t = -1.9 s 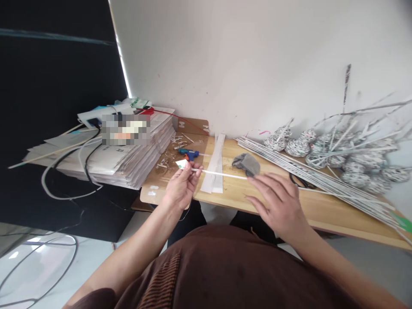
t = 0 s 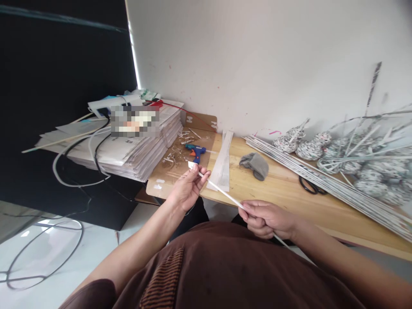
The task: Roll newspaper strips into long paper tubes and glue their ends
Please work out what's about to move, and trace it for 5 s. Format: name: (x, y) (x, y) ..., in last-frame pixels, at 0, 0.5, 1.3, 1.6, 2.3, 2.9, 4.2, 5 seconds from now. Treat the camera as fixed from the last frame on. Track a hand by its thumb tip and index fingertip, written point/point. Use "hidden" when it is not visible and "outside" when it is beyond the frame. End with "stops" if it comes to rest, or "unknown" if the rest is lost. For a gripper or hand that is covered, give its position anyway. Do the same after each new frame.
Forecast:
long white rolled paper tube: (245, 209) (244, 209) (243, 205) (243, 210) (240, 213) (243, 197) (243, 194) (248, 194)
left hand: (197, 167)/(201, 168) (196, 167)/(200, 168) (194, 166)/(197, 167) (194, 167)/(198, 168) (190, 165)/(194, 167) (180, 159)/(184, 160) (180, 158)/(184, 159) (190, 163)/(194, 164)
right hand: (243, 204)/(246, 219) (239, 201)/(240, 215) (221, 195)/(221, 197) (219, 190)/(219, 201) (225, 195)/(222, 209) (258, 206)/(257, 214) (251, 199)/(251, 210) (221, 185)/(222, 186)

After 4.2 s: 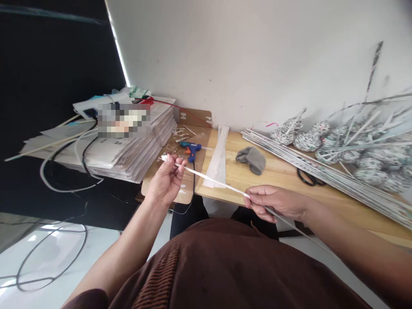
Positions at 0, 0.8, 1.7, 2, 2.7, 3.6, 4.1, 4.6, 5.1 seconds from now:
long white rolled paper tube: (237, 191) (243, 190) (242, 188) (239, 197) (243, 184) (237, 196) (238, 202) (235, 197) (237, 191)
left hand: (171, 157)/(175, 157) (182, 162)/(186, 162) (178, 163)/(182, 163) (178, 161)/(182, 162) (181, 163)/(184, 163) (190, 165)/(193, 165) (191, 166)/(194, 166) (185, 165)/(188, 164) (178, 162)/(181, 160)
right hand: (245, 195)/(246, 206) (215, 182)/(217, 183) (229, 191)/(230, 192) (235, 191)/(233, 206) (242, 187)/(240, 180) (209, 181)/(209, 190) (209, 182)/(213, 196) (221, 191)/(223, 199) (253, 203)/(252, 204)

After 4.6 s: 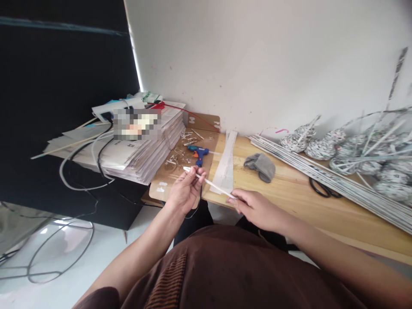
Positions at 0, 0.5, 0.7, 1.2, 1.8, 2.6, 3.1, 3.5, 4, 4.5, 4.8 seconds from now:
long white rolled paper tube: (245, 206) (247, 199) (244, 200) (242, 190) (235, 187) (237, 187) (240, 186) (234, 194) (237, 199) (244, 190) (242, 203)
left hand: (194, 169)/(197, 169) (187, 166)/(190, 165) (186, 165)/(189, 164) (176, 162)/(180, 162) (173, 163)/(177, 162) (179, 165)/(181, 165) (183, 165)/(185, 164) (184, 169)/(186, 168) (194, 172)/(196, 172) (197, 172)/(198, 170) (198, 173)/(200, 170)
right hand: (230, 198)/(231, 207) (264, 213)/(261, 214) (268, 213)/(266, 231) (281, 209)/(278, 218) (284, 202)/(282, 213) (246, 191)/(246, 194) (238, 187)/(237, 190) (216, 185)/(216, 197) (209, 181)/(212, 198) (212, 185)/(214, 188) (212, 182)/(213, 197)

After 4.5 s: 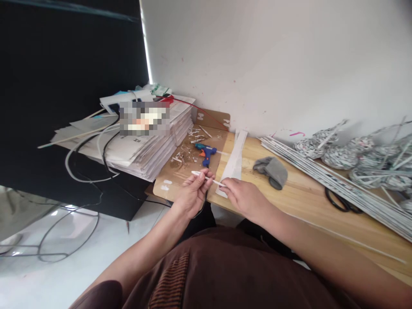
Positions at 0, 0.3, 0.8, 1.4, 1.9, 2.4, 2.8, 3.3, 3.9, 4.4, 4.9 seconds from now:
long white rolled paper tube: (254, 197) (252, 212) (252, 212) (253, 209) (253, 218) (253, 218) (247, 214) (242, 198) (242, 205) (241, 212) (237, 199)
left hand: (204, 174)/(206, 171) (206, 175)/(208, 172) (208, 174)/(209, 171) (208, 173)/(209, 170) (209, 175)/(210, 171) (207, 176)/(209, 173) (206, 176)/(207, 172) (200, 173)/(200, 170) (205, 172)/(203, 170) (201, 173)/(199, 172) (183, 166)/(185, 163)
right hand: (220, 189)/(222, 191) (221, 186)/(220, 202) (223, 188)/(224, 199) (225, 193)/(226, 195) (225, 190)/(228, 204) (221, 191)/(222, 204) (221, 190)/(221, 204) (229, 189)/(230, 193) (197, 170)/(202, 170) (199, 165)/(201, 171) (250, 195)/(242, 178)

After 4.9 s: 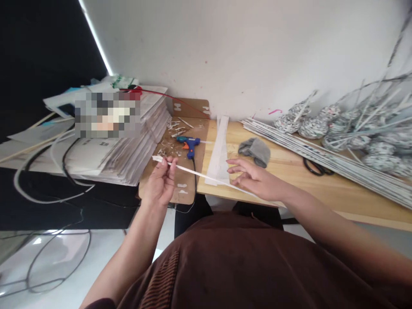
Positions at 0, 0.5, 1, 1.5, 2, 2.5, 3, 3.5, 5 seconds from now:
long white rolled paper tube: (225, 185) (231, 176) (233, 179) (237, 181) (243, 181) (250, 183) (247, 183) (245, 182) (236, 177)
left hand: (165, 163)/(166, 159) (157, 163)/(158, 159) (161, 163)/(162, 159) (169, 165)/(172, 162) (175, 165)/(177, 163) (183, 167)/(184, 165) (184, 166)/(183, 166) (181, 165)/(181, 164) (172, 161)/(173, 158)
right hand: (237, 179)/(228, 163) (275, 188)/(270, 183) (275, 190)/(270, 190) (262, 187)/(258, 189) (249, 184)/(245, 182) (235, 180)/(231, 180) (234, 183)/(238, 187) (244, 182)/(247, 186) (255, 181)/(253, 187)

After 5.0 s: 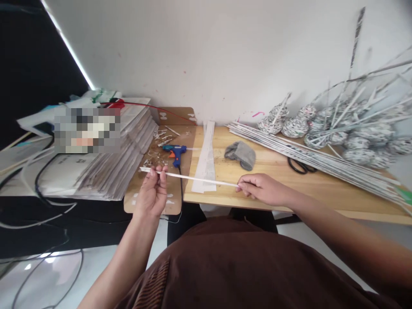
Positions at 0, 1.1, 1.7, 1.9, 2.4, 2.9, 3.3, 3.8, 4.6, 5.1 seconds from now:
long white rolled paper tube: (219, 183) (206, 200) (200, 201) (200, 201) (203, 203) stops
blue hot glue gun: (176, 151) (178, 150) (190, 146) (197, 156) (196, 161) (198, 162) stops
left hand: (155, 172)/(155, 169) (158, 179)/(156, 176) (159, 171)/(159, 170) (160, 167)/(162, 166) (164, 168)/(164, 166) (165, 168)/(163, 166) (166, 169)/(163, 167) stops
right hand: (237, 186)/(237, 192) (173, 155)/(181, 159) (184, 160)/(183, 160) (188, 171)/(187, 171) (190, 176)/(197, 181) (192, 175)/(200, 182) (193, 176)/(204, 186) (192, 176)/(199, 183) (190, 177)/(185, 172) (193, 176)/(195, 175)

